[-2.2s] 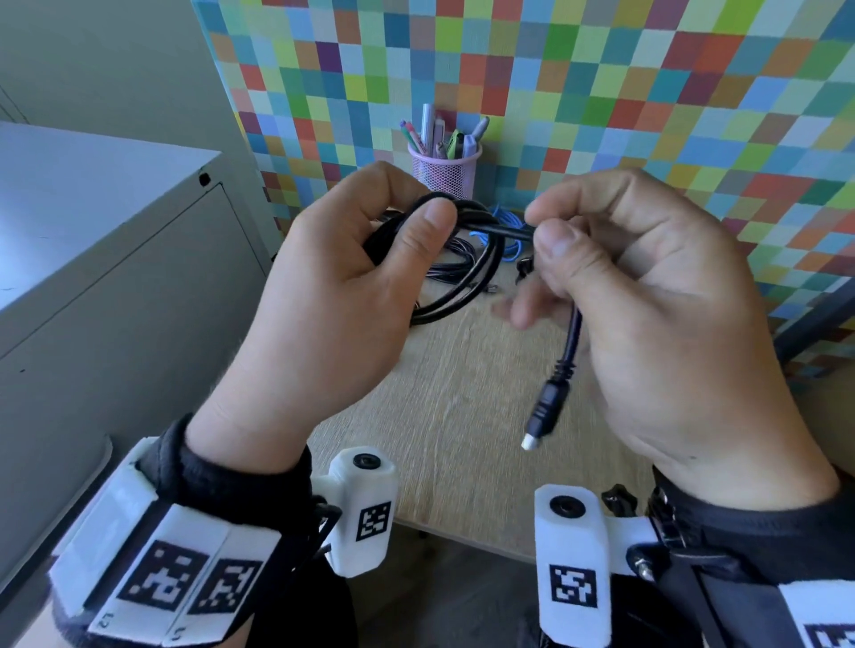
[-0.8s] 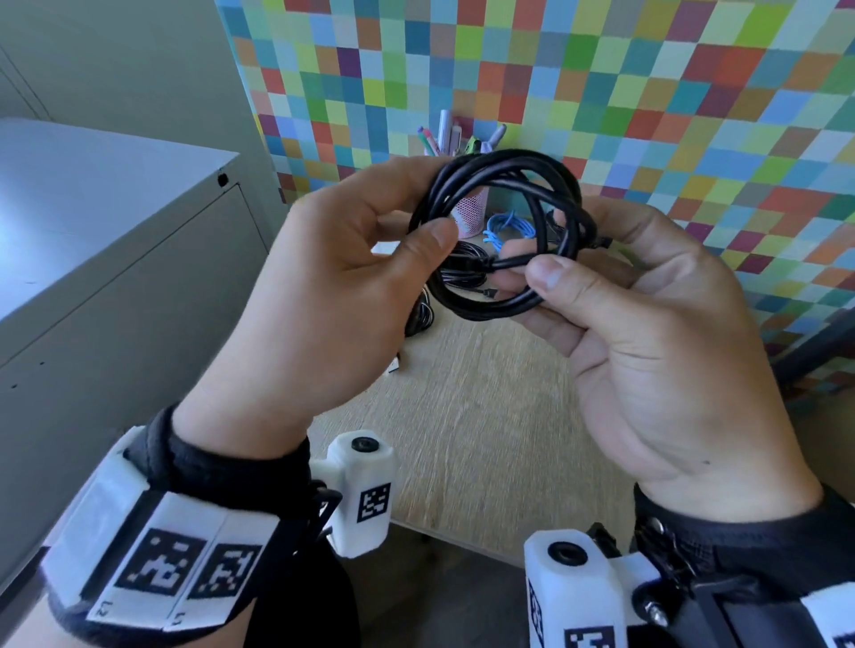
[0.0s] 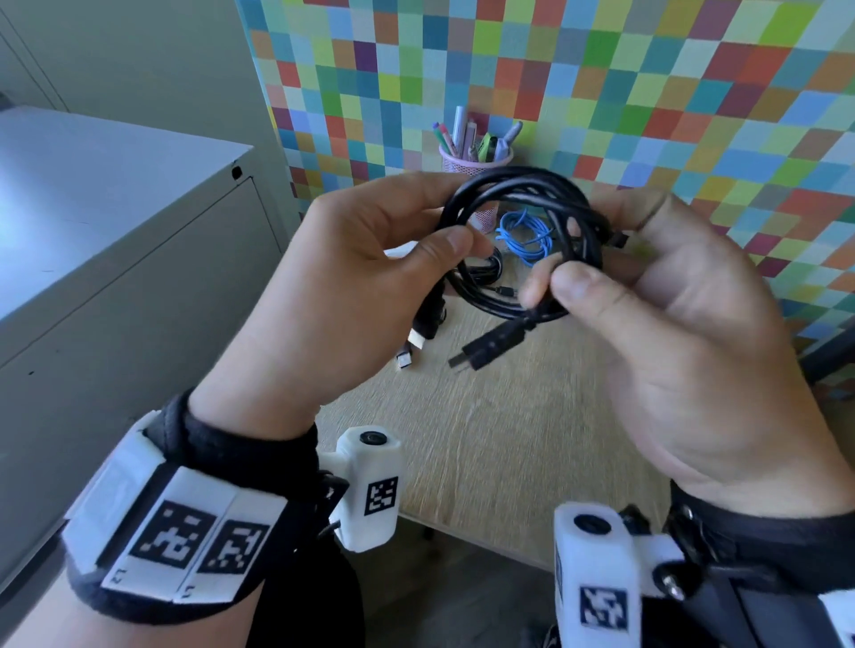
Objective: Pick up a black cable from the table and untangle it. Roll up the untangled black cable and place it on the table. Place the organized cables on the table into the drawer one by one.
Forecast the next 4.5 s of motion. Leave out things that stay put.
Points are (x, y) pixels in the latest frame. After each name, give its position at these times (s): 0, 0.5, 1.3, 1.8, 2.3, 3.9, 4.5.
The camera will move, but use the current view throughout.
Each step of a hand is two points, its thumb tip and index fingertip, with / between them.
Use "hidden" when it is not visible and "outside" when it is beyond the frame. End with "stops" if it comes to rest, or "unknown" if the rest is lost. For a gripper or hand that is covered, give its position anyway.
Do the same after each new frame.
black HDMI cable: (518, 244) (521, 267) (513, 337) (518, 339) (518, 339) (518, 339) (483, 365)
grey cabinet drawer: (114, 341) (114, 341) (114, 341) (114, 341) hidden (47, 584) (47, 584)
left hand: (463, 234)/(500, 195) (480, 262)/(501, 227) (445, 258)/(465, 249) (368, 313)/(387, 310) unknown
right hand: (556, 276)/(572, 230) (557, 287)/(571, 236) (538, 361)/(524, 303) (567, 507)/(537, 425) unknown

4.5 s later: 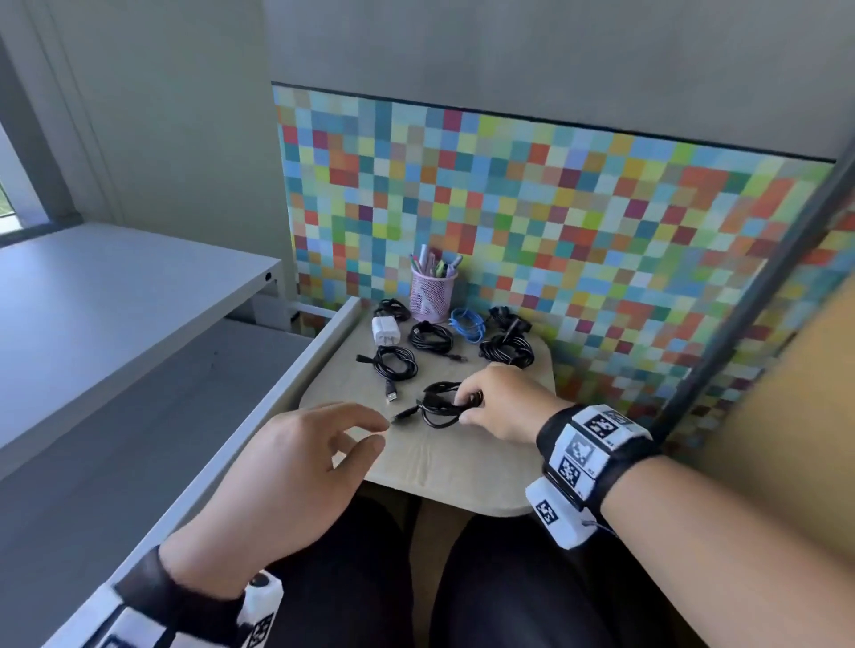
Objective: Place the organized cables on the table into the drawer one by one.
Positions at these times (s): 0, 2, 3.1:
thick black cable coil: (506, 350) (506, 350) (473, 380)

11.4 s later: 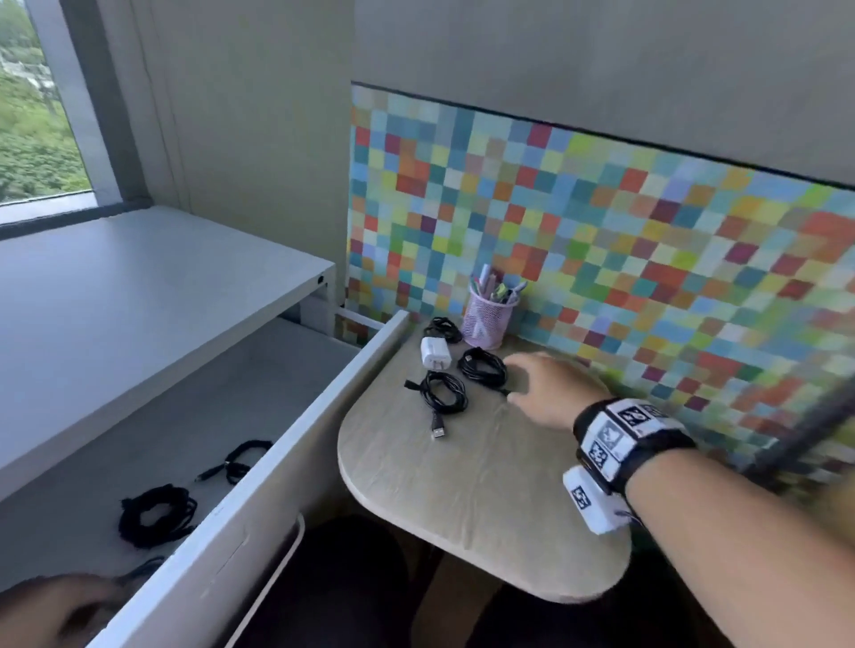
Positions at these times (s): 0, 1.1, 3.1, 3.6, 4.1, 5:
coiled black cable: (482, 367) hidden hidden hidden outside outside
white charger with black cable: (437, 346) (437, 346) (437, 346) (436, 342) (339, 337) outside

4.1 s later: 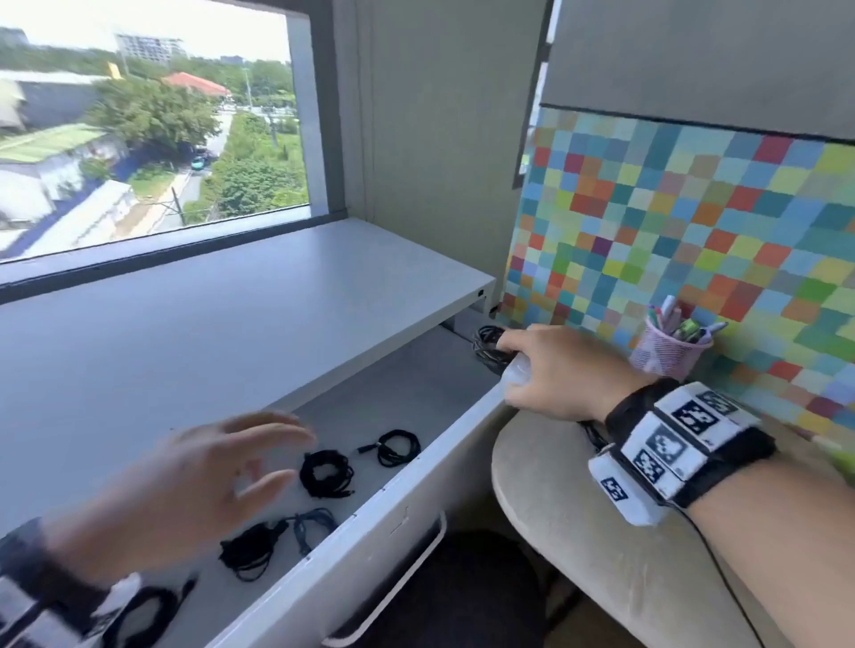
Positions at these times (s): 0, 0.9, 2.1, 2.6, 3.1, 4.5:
white charger with black cable: (505, 358) (229, 525) hidden hidden hidden hidden
black USB cable: (592, 433) (592, 433) (592, 433) (603, 428) (450, 417) hidden
left hand: (307, 483)/(336, 443) (228, 531)/(259, 494) unknown
right hand: (508, 390)/(494, 354) (230, 540)/(240, 452) (640, 443)/(637, 412) (621, 455)/(612, 443) (464, 446)/(452, 440) unknown

